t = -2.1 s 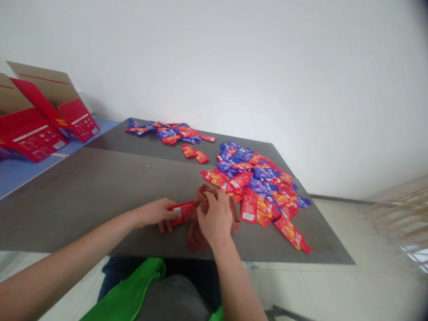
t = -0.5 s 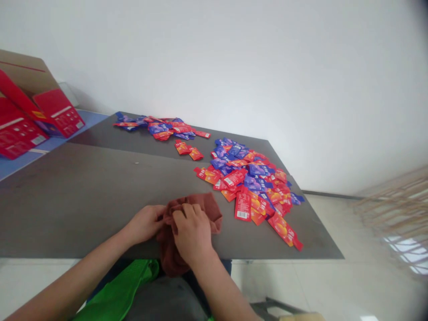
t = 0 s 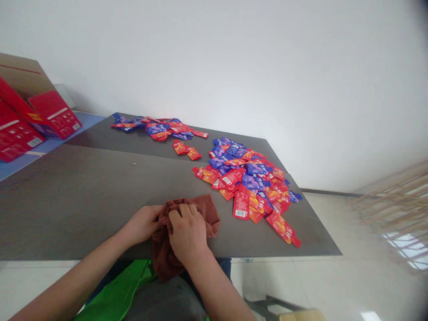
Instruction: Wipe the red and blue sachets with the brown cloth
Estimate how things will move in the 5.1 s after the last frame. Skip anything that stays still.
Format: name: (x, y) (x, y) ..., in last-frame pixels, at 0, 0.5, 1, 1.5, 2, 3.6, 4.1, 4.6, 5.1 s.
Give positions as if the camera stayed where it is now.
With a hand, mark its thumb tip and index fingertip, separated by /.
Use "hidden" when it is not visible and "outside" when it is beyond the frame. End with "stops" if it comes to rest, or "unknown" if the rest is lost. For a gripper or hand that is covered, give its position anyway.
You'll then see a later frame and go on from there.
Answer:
brown cloth: (182, 232) (184, 234) (187, 232) (190, 233) (191, 235) (216, 251) stops
red sachet: hidden hidden hidden (170, 218) (169, 217) hidden (181, 224) (182, 213) (183, 201)
right hand: (175, 220)/(175, 218) (176, 219)/(177, 218) (176, 218)/(178, 219) (182, 218)/(183, 218) (185, 218)/(186, 218) (216, 238)/(214, 235) (216, 239)/(215, 236) stops

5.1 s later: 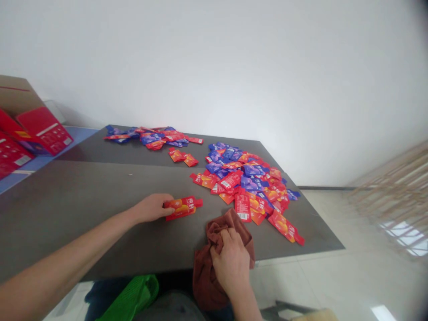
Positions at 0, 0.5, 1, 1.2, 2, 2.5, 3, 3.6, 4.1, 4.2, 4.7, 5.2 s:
brown cloth: (221, 257) (190, 223) (189, 223) (204, 215) (194, 224) (201, 218) (203, 215) (188, 219) (187, 220) (190, 224) (189, 224) (213, 241)
red sachet: (182, 208) (170, 210) (177, 211) (180, 212) (174, 212) (179, 213) (181, 213) hidden hidden hidden hidden (181, 213)
right hand: (220, 246)/(218, 242) (182, 205)/(183, 203) (183, 205)/(184, 204) (194, 196)/(195, 197) (185, 204)/(187, 204) (193, 200)/(194, 201) (197, 195)/(198, 199) (180, 204)/(182, 203) (180, 205)/(183, 205) (182, 206)/(184, 206) (182, 206)/(184, 206) (210, 232)/(207, 226)

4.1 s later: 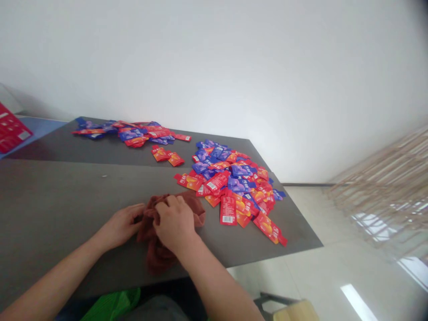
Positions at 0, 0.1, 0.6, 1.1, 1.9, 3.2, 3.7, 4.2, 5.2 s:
brown cloth: (169, 228) (172, 231) (171, 232) (196, 249) (200, 228) hidden hidden (202, 230) (193, 236)
red sachet: hidden hidden hidden (163, 219) (225, 153) (227, 167) stops
red sachet: (160, 154) (160, 154) (160, 154) (160, 154) (160, 154) (160, 155) (162, 160) (161, 162) (158, 223)
right hand: (160, 212)/(164, 211) (163, 213)/(166, 212) (162, 213)/(165, 212) (194, 239)/(190, 233) (186, 239)/(187, 235) unknown

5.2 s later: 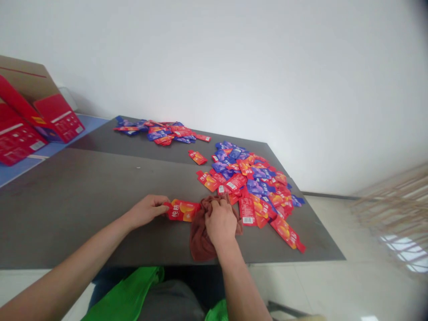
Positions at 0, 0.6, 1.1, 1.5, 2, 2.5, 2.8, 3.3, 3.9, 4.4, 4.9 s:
brown cloth: (213, 226) (194, 223) (200, 225) (211, 227) (213, 227) (210, 228) (203, 229) (206, 228) (212, 229) (202, 229) (218, 240)
left hand: (171, 209)/(168, 214) (170, 209)/(169, 215) (170, 209)/(168, 215) (170, 209)/(166, 216) (170, 209)/(162, 215) (171, 209)/(166, 215) (172, 209)/(162, 216) (172, 209)/(163, 216) (172, 208)/(162, 216) (172, 209)/(163, 216) (167, 210)/(158, 216)
right hand: (207, 207)/(208, 206) (189, 205)/(188, 202) (193, 207)/(193, 206) (203, 204)/(204, 205) (206, 204)/(206, 205) (200, 207)/(201, 207) (199, 211)/(199, 211) (201, 209)/(201, 211) (207, 210)/(207, 211) (197, 211)/(198, 211) (217, 225)/(218, 223)

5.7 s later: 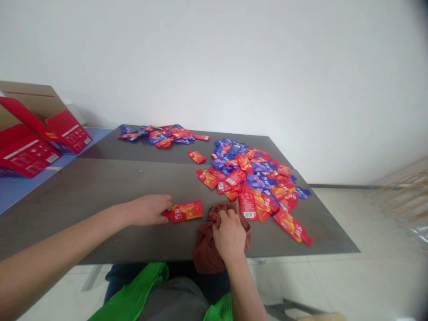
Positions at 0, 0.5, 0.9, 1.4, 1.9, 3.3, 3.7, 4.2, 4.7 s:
brown cloth: (219, 236) (220, 237) (220, 237) (219, 237) (203, 209) hidden (174, 226) (171, 226) (170, 225)
red sachet: (186, 211) (186, 211) (187, 207) (182, 189) (184, 189) (180, 205) hidden hidden hidden
left hand: (167, 220)/(170, 216) (170, 218)/(171, 216) (170, 212)/(170, 215) (175, 198)/(170, 205) (179, 200)/(170, 206) (170, 212)/(169, 219) (167, 211)/(171, 213) (169, 214)/(171, 216) (169, 214)/(171, 214)
right hand: (219, 221)/(219, 220) (218, 221)/(219, 220) (218, 221)/(219, 219) (219, 222)/(219, 220) (192, 191)/(190, 184) unknown

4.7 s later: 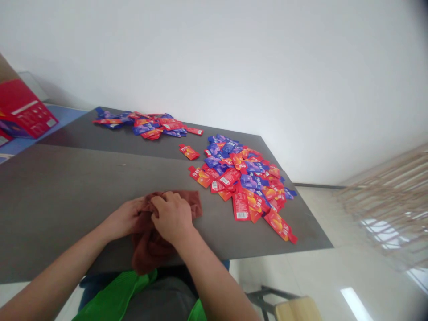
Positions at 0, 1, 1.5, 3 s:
brown cloth: (160, 228) (177, 223) (184, 218) (194, 210)
left hand: (159, 215)/(161, 216) (158, 214)/(158, 222) (160, 213)/(157, 222) (159, 212)/(152, 224)
right hand: (158, 209)/(158, 203) (175, 203)/(173, 200) (179, 201)/(178, 198) (192, 193)/(191, 191)

